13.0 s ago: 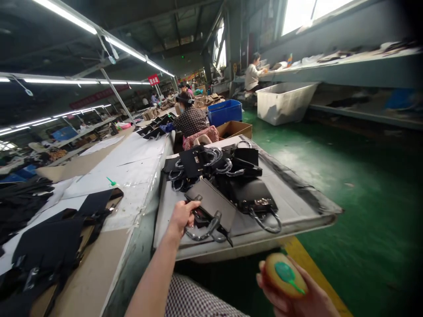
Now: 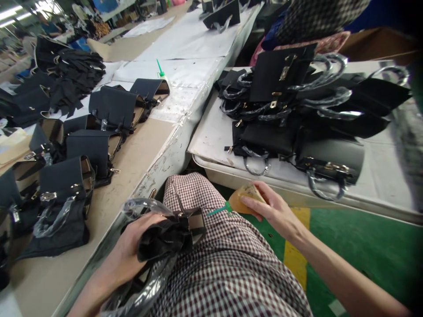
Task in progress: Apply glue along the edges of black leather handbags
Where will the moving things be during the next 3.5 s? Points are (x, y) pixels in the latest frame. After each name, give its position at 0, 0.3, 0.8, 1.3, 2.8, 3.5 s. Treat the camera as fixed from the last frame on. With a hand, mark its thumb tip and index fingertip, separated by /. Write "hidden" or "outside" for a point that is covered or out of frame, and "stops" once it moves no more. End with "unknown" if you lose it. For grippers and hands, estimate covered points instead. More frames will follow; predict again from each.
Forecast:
black leather handbag: (169, 236) (173, 245) (174, 243) (174, 252) stops
amber glue bottle with green nozzle: (244, 200) (230, 202) (227, 204) (231, 202) (236, 223) (235, 219)
left hand: (166, 239)/(174, 232) (165, 259)/(174, 243) (168, 251)/(176, 241) (172, 267)/(178, 251) (175, 277)/(181, 263) (174, 277)/(178, 260)
right hand: (243, 198)/(244, 190) (224, 204)/(228, 192) (221, 205)/(224, 194) (226, 202)/(230, 193) (232, 218)/(232, 217) (230, 215)/(231, 211)

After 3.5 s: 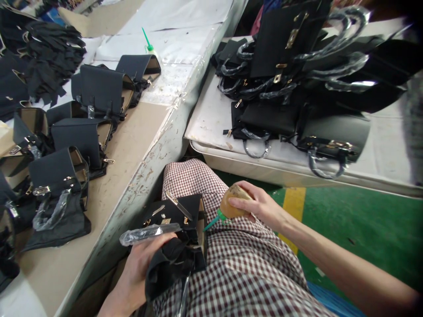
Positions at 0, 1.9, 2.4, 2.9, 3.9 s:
black leather handbag: (176, 238) (156, 242) hidden hidden (168, 215)
amber glue bottle with green nozzle: (235, 203) hidden (240, 160) (274, 226) (219, 195)
left hand: (175, 260)/(179, 245) (103, 249)/(103, 265) unknown

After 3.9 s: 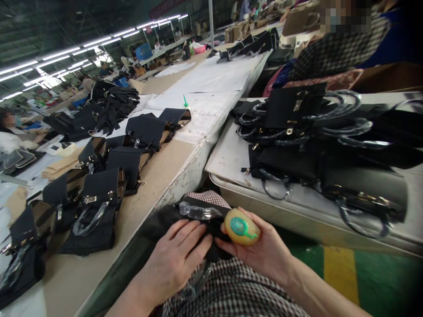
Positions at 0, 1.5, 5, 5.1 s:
black leather handbag: (195, 238) (215, 251) (193, 260) (192, 259)
amber glue bottle with green nozzle: (242, 227) (255, 224) (245, 215) (245, 215)
left hand: (195, 254)/(210, 238) (187, 245)/(197, 229) (166, 228)/(178, 215) unknown
right hand: (239, 213)/(234, 214) (253, 204)/(238, 209) (238, 220)/(248, 195) (238, 221)/(249, 195)

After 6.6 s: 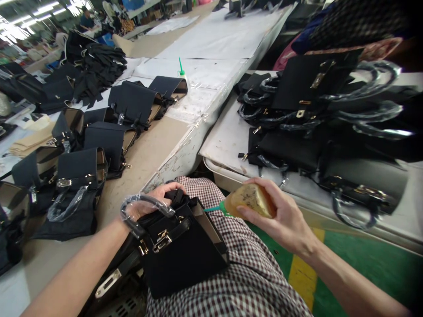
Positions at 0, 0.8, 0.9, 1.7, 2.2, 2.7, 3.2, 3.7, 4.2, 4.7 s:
black leather handbag: (182, 247) (182, 248) (182, 248) (182, 250) (183, 252) (186, 241) (185, 243) (186, 245) (205, 262) (177, 235)
amber glue bottle with green nozzle: (249, 202) (245, 205) (248, 205) (251, 216) (255, 229) (265, 213) (252, 218) (252, 224) (250, 223) (264, 207)
left hand: (173, 209)/(185, 194) (178, 209)/(188, 194) (178, 209)/(188, 194) (181, 209)/(189, 195) (180, 215)/(190, 197) (167, 219)/(180, 199) (171, 221)/(182, 201) (175, 224)/(186, 203) (180, 263)/(203, 239) (157, 244)/(176, 231)
right hand: (238, 206)/(245, 186) (237, 208)/(244, 190) (239, 208)/(245, 191) (242, 220)/(247, 200) (246, 233)/(247, 217) (260, 217)/(265, 198) (244, 224)/(253, 201) (243, 228)/(248, 210) (244, 227)/(245, 212) (266, 206)/(262, 202)

